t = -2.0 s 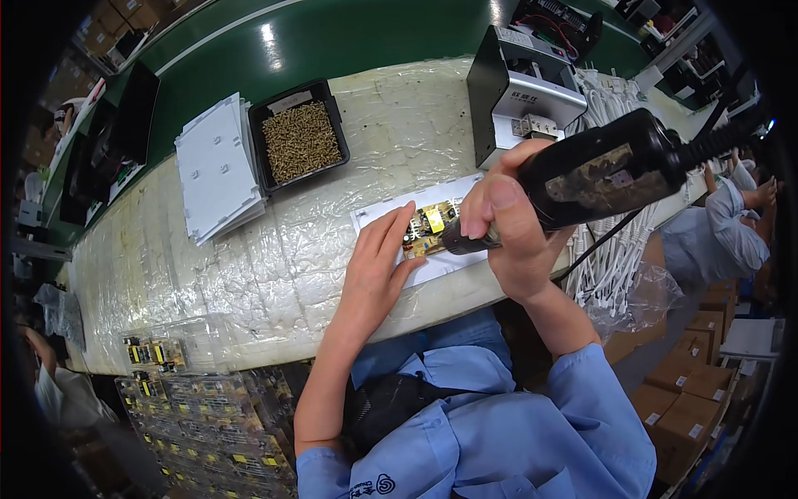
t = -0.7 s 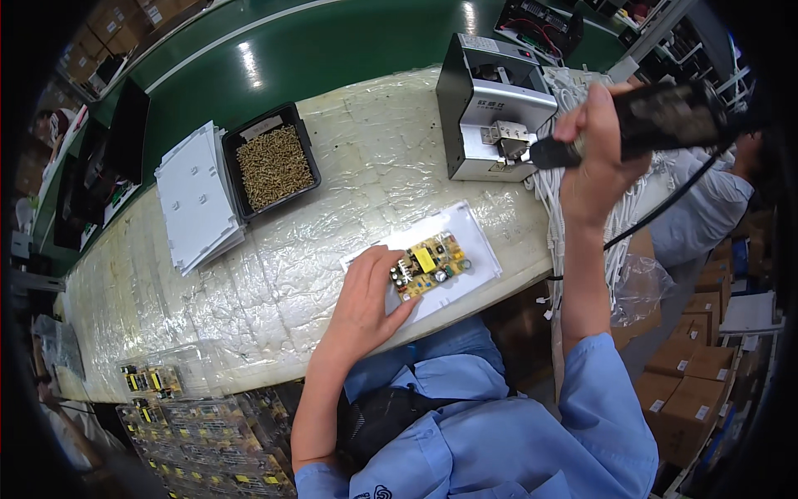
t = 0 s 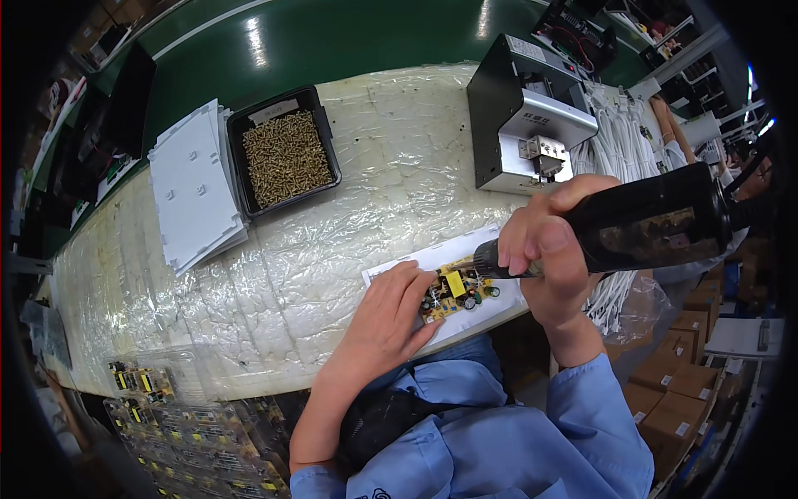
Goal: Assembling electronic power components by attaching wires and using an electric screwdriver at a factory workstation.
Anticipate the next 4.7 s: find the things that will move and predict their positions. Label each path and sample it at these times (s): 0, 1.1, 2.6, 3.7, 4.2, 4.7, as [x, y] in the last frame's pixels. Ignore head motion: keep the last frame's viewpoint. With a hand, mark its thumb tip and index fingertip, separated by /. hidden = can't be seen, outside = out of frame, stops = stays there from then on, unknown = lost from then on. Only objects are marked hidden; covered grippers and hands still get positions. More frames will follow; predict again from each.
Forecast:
black electric screwdriver: [605, 233] [623, 258] [603, 213] [596, 203] [490, 67] [519, 82]
left hand: [438, 322]/[431, 274] [420, 314]/[416, 288] [433, 328]/[421, 262] [459, 317]/[452, 256] [498, 317]/[500, 257] [496, 316]/[502, 256]
right hand: [540, 222]/[554, 191] [661, 258]/[637, 210] [516, 192]/[528, 174] [539, 196]/[559, 173] [649, 186]/[669, 148] [674, 218]/[671, 213]

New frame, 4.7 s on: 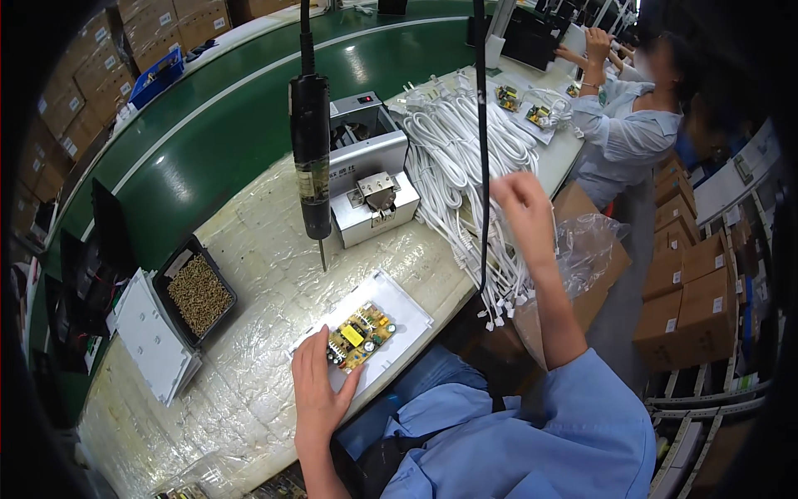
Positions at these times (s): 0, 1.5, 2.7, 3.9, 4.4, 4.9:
bundled white power cord: hidden [465, 110] [229, 393] [297, 377] [306, 377] [331, 400]
left hand: [357, 369]/[323, 328] [365, 383]/[328, 343] [198, 387]/[203, 366] [320, 388]/[302, 369] [330, 390]/[309, 369] [357, 411]/[333, 387]
right hand: [500, 185]/[497, 182] [513, 128]/[502, 123] [417, 393]/[401, 393] [356, 332]/[345, 324] [364, 332]/[358, 325] [393, 349]/[386, 344]

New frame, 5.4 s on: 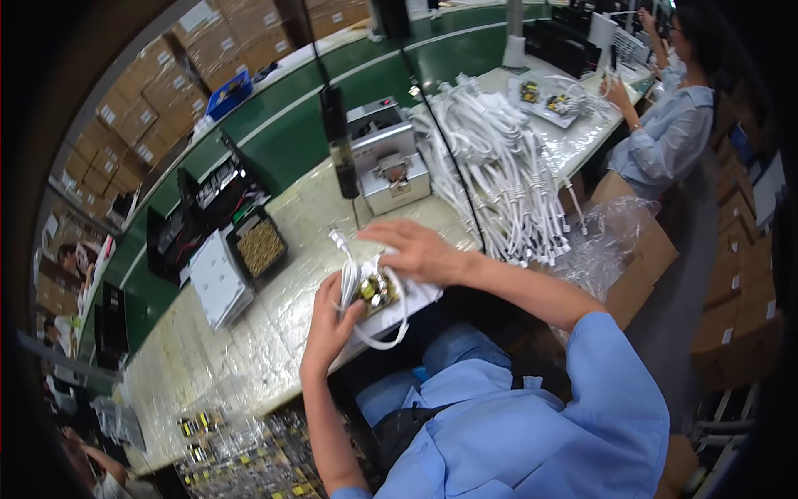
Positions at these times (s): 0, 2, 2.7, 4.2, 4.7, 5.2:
yellow circuit board: [208, 420] [208, 435] [248, 347] [338, 302] [347, 264] [335, 297]
white plastic base plate: [216, 278] [216, 278] [216, 278] [203, 290] [262, 324] [331, 304]
left hand: [360, 308]/[349, 277] [199, 438]/[194, 439] [227, 369]/[213, 363] [210, 312]/[196, 303] [236, 363]/[234, 363] [295, 338]/[291, 322]

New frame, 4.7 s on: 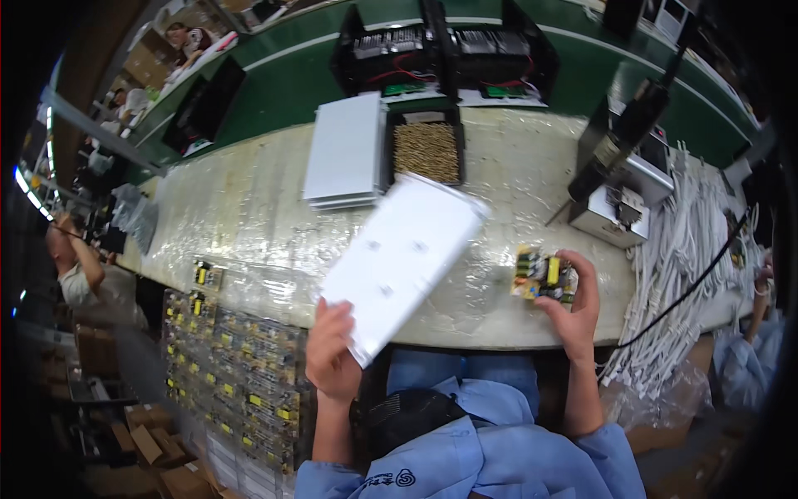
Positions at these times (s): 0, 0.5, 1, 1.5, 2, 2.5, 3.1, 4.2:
black electric screwdriver: [617, 141] [617, 141] [617, 141] [617, 141] [617, 141] [617, 141] [658, 166] [660, 241]
yellow circuit board: [545, 276] [504, 292] [500, 290] [505, 285] [504, 286] [537, 264] stops
white plastic base plate: [399, 266] [491, 296] [501, 290] stops
left hand: [347, 324]/[347, 329] [433, 315]/[445, 299] [473, 313]/[484, 264] [480, 308]/[488, 259] [482, 312]/[486, 263] [483, 310]/[489, 264] [498, 306]/[499, 258] [512, 285]/[512, 237]
right hand: [534, 304]/[564, 256] [503, 314]/[523, 268] [516, 320]/[525, 273] [522, 314]/[531, 268] [521, 314]/[530, 266] [636, 177]/[661, 148] [690, 149]/[677, 131] [666, 215]/[653, 198]

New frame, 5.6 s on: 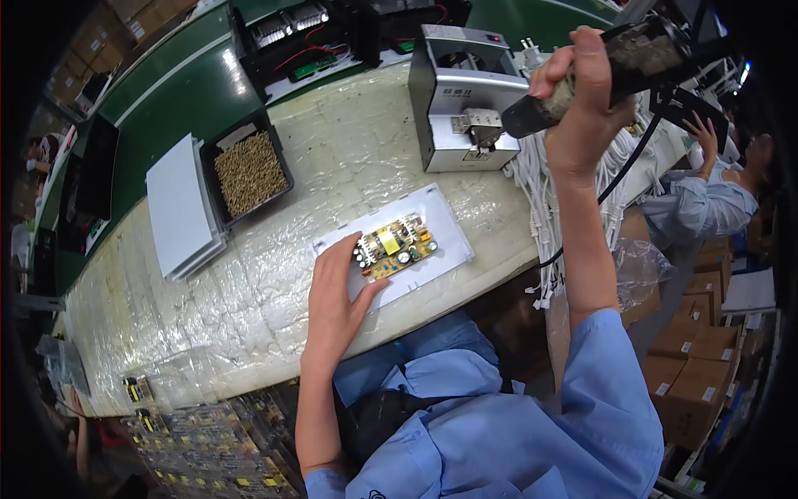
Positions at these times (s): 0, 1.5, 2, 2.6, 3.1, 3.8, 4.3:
black electric screwdriver: [598, 81] [589, 90] [541, 168] [601, 94] [588, 132] [505, 184] [502, 207]
left hand: [383, 282]/[355, 236] [384, 312]/[362, 266] [384, 311]/[365, 268] [386, 299]/[367, 252] [389, 301]/[368, 254] [369, 298]/[349, 251] [370, 290]/[352, 244]
right hand: [589, 38]/[574, 37] [575, 43]/[558, 42] [513, 122]/[464, 116] [589, 35]/[568, 34] [583, 68]/[544, 63] [384, 158]/[385, 138] [337, 214]/[362, 175]

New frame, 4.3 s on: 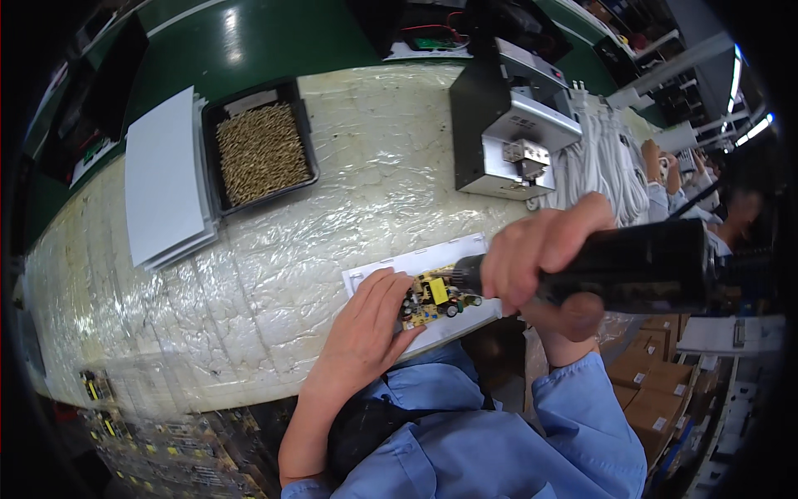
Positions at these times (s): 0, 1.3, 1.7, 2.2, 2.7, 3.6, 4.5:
black electric screwdriver: [592, 268] [513, 88] stops
yellow circuit board: [439, 296] [439, 296] [439, 296] [439, 296] [439, 296] [439, 296] [450, 331]
white plastic base plate: [426, 298] [426, 298] [426, 298] [426, 298] [426, 298] [426, 298] [440, 334]
bundled white power cord: hidden [688, 186] [673, 318] [358, 417] [377, 434] [406, 352] [525, 330]
right hand: [581, 315]/[553, 242] [706, 217]/[689, 201] [647, 386]/[637, 360] [519, 371]/[488, 369] [550, 340]/[542, 330] [515, 279]/[512, 269] [557, 321]/[557, 315]

